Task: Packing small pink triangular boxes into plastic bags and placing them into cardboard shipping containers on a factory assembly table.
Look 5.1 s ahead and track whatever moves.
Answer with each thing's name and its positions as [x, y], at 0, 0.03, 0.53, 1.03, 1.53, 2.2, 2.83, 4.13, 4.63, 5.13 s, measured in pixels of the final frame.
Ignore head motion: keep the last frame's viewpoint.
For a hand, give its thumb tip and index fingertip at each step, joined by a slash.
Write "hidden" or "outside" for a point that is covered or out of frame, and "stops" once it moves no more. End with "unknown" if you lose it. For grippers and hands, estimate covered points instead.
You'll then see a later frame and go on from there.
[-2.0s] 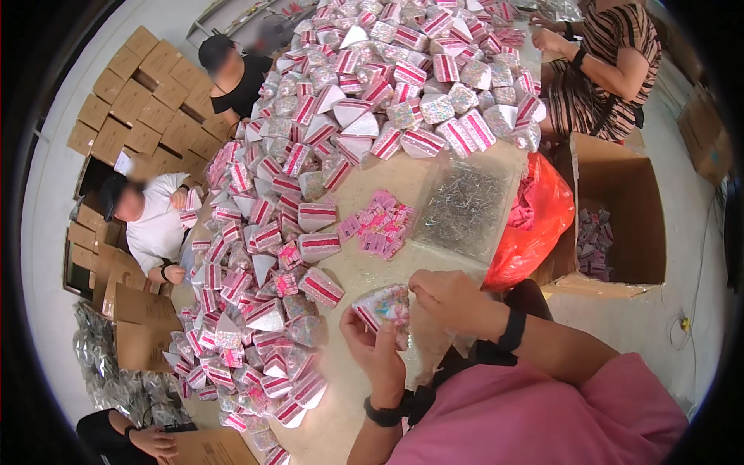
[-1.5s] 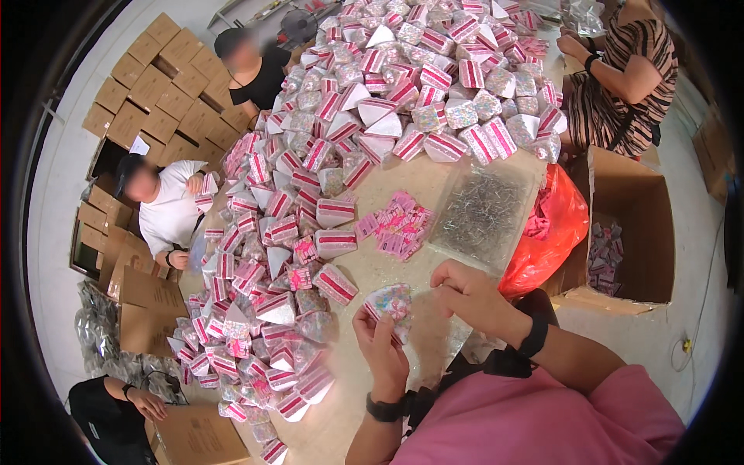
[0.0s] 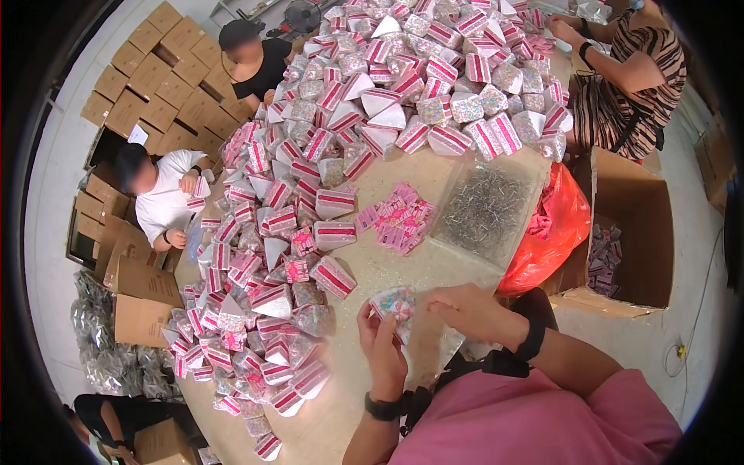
pink and white cake-slice toy: [393, 309] [392, 308] [375, 287] [368, 295] [368, 295] [373, 291] [399, 287] [382, 302] stops
left hand: [388, 316]/[375, 298] [387, 315]/[375, 298] [424, 325]/[398, 294] [431, 337]/[424, 338] [416, 335]/[423, 343] [393, 303]/[359, 289] [405, 303]/[376, 283] [408, 332]/[379, 311] [409, 330]/[380, 311] [411, 330]/[373, 316]
right hand: [437, 306]/[428, 304] [437, 306]/[428, 304] [438, 309]/[436, 303] [434, 332]/[430, 331] [435, 348]/[437, 343] [440, 333]/[439, 326] [436, 317]/[433, 313] [433, 335]/[436, 327] [431, 333]/[425, 322] [432, 331]/[434, 323]

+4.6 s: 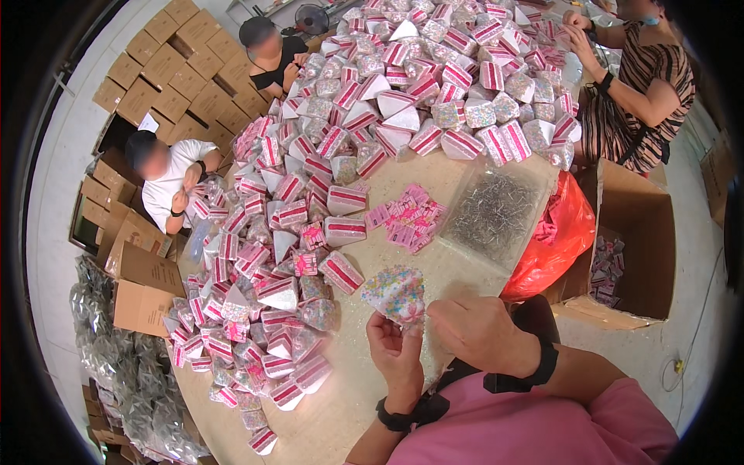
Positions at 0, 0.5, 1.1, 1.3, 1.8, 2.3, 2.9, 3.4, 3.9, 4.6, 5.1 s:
pink and white cake-slice toy: [395, 294] [396, 297] [400, 301] [402, 303] [396, 303] [206, 325] hidden hidden hidden hidden hidden
pink paper tag: hidden hidden hidden hidden hidden hidden hidden hidden hidden [382, 219] [371, 243]
left hand: [417, 326]/[388, 306] [418, 325]/[381, 310] [427, 326]/[384, 313] [427, 323]/[388, 310] [421, 317]/[388, 304] [239, 322]/[213, 318] [424, 344]/[420, 327] [426, 343]/[420, 327] [405, 306]/[396, 291] [384, 232]/[372, 204] [369, 250]/[367, 229]
right hand: [439, 327]/[435, 316] [441, 326]/[444, 318] [442, 320]/[448, 313] [444, 314]/[447, 305] [426, 298]/[418, 267] [467, 252]/[462, 248] [492, 225]/[492, 224] [489, 211]/[491, 211] [491, 214]/[490, 215] [489, 226]/[491, 226] [464, 231]/[467, 233]

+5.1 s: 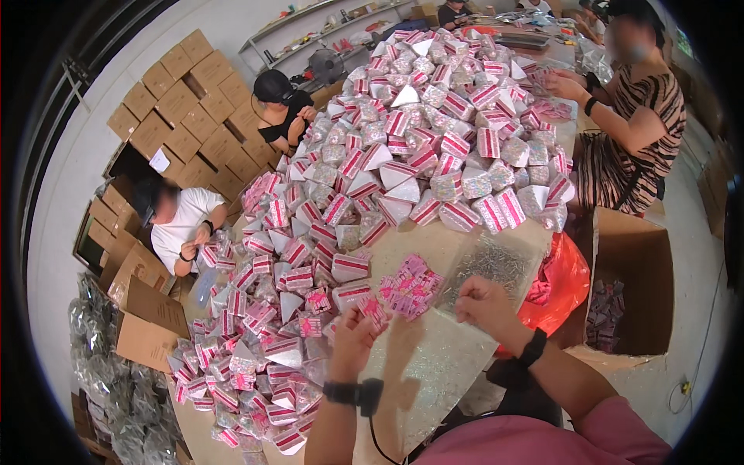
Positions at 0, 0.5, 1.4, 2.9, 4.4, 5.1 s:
pink and white cake-slice toy: [373, 229] [373, 229] [373, 229] [373, 229] [346, 254] [387, 343]
pink paper tag: [373, 312] [414, 363] [422, 380] hidden [459, 379] hidden
left hand: [371, 318]/[369, 298] [430, 374]/[416, 345] [413, 372]/[411, 375] [405, 349]/[402, 362] [349, 261]/[341, 249] [391, 363]/[374, 332]
right hand: [459, 303]/[461, 304] [430, 321]/[432, 320] [420, 361]/[417, 368] [426, 372]/[429, 368] [448, 353]/[443, 357] [430, 366]/[427, 364]

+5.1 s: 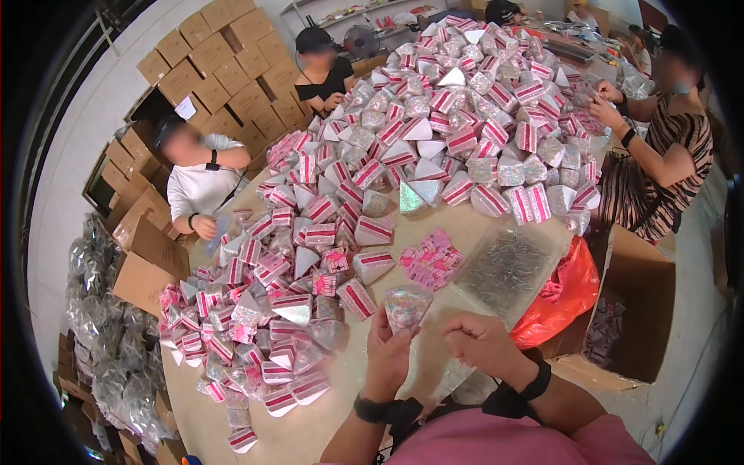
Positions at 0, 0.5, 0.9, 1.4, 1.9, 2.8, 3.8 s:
pink and white cake-slice toy: [406, 309] [403, 320] [400, 324] [398, 325] [401, 323] [403, 325] [233, 324]
left hand: [408, 330]/[393, 297] [421, 339]/[375, 304] [422, 342]/[371, 310] [418, 342]/[366, 319] [418, 344]/[371, 315] [421, 343]/[375, 319] [253, 332]/[218, 318]
right hand: [447, 338]/[444, 336] [442, 343]/[436, 335] [440, 341]/[435, 337] [444, 338]/[439, 335] [438, 339]/[433, 336] [438, 333]/[439, 334] [503, 280]/[503, 274]

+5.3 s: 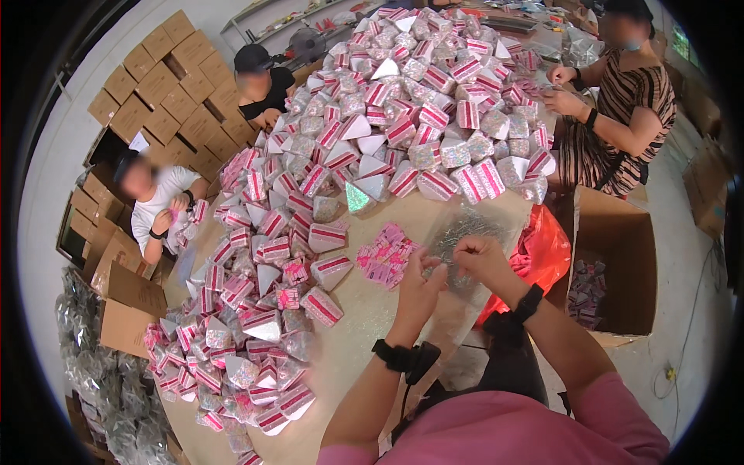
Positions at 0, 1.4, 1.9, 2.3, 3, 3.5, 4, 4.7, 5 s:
pink paper tag: hidden hidden hidden hidden hidden hidden [353, 255] [398, 307] [398, 308]
left hand: [440, 265]/[435, 255] [452, 243]/[456, 247] [443, 247]/[447, 252] [443, 251]/[446, 256] [426, 280]/[427, 288] [393, 260]/[378, 243] [349, 250]/[355, 252] [375, 303]/[391, 298] [378, 306]/[392, 299]
right hand: [457, 256]/[456, 260] [461, 248]/[459, 248] [463, 238]/[462, 241] [454, 254]/[451, 248] [437, 297]/[431, 289] [447, 294]/[445, 293] [450, 293]/[450, 292] [436, 298]/[436, 298] [434, 305]/[435, 306]

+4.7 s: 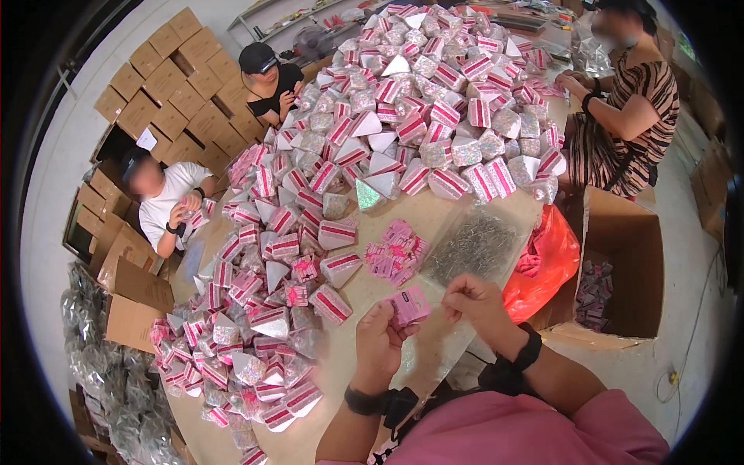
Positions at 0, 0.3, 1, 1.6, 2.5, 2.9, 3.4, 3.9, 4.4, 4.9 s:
pink paper tag: [409, 306] [410, 307] [413, 314] [426, 331] [444, 369] hidden hidden hidden hidden hidden
left hand: [386, 301]/[403, 296] [389, 304]/[404, 297] [404, 311]/[417, 305] [415, 334]/[412, 331] [412, 359]/[411, 339] [407, 347]/[408, 353] [393, 344]/[397, 353] [400, 334]/[400, 351] [348, 283]/[346, 283] [349, 249]/[344, 233]
right hand: [447, 297]/[448, 297] [446, 305]/[446, 305] [424, 320]/[423, 319] [424, 321]/[419, 320] [417, 350]/[418, 357] [409, 358]/[407, 349] [405, 358]/[404, 352] [409, 356]/[407, 352] [423, 333]/[422, 338] [431, 340]/[430, 338]

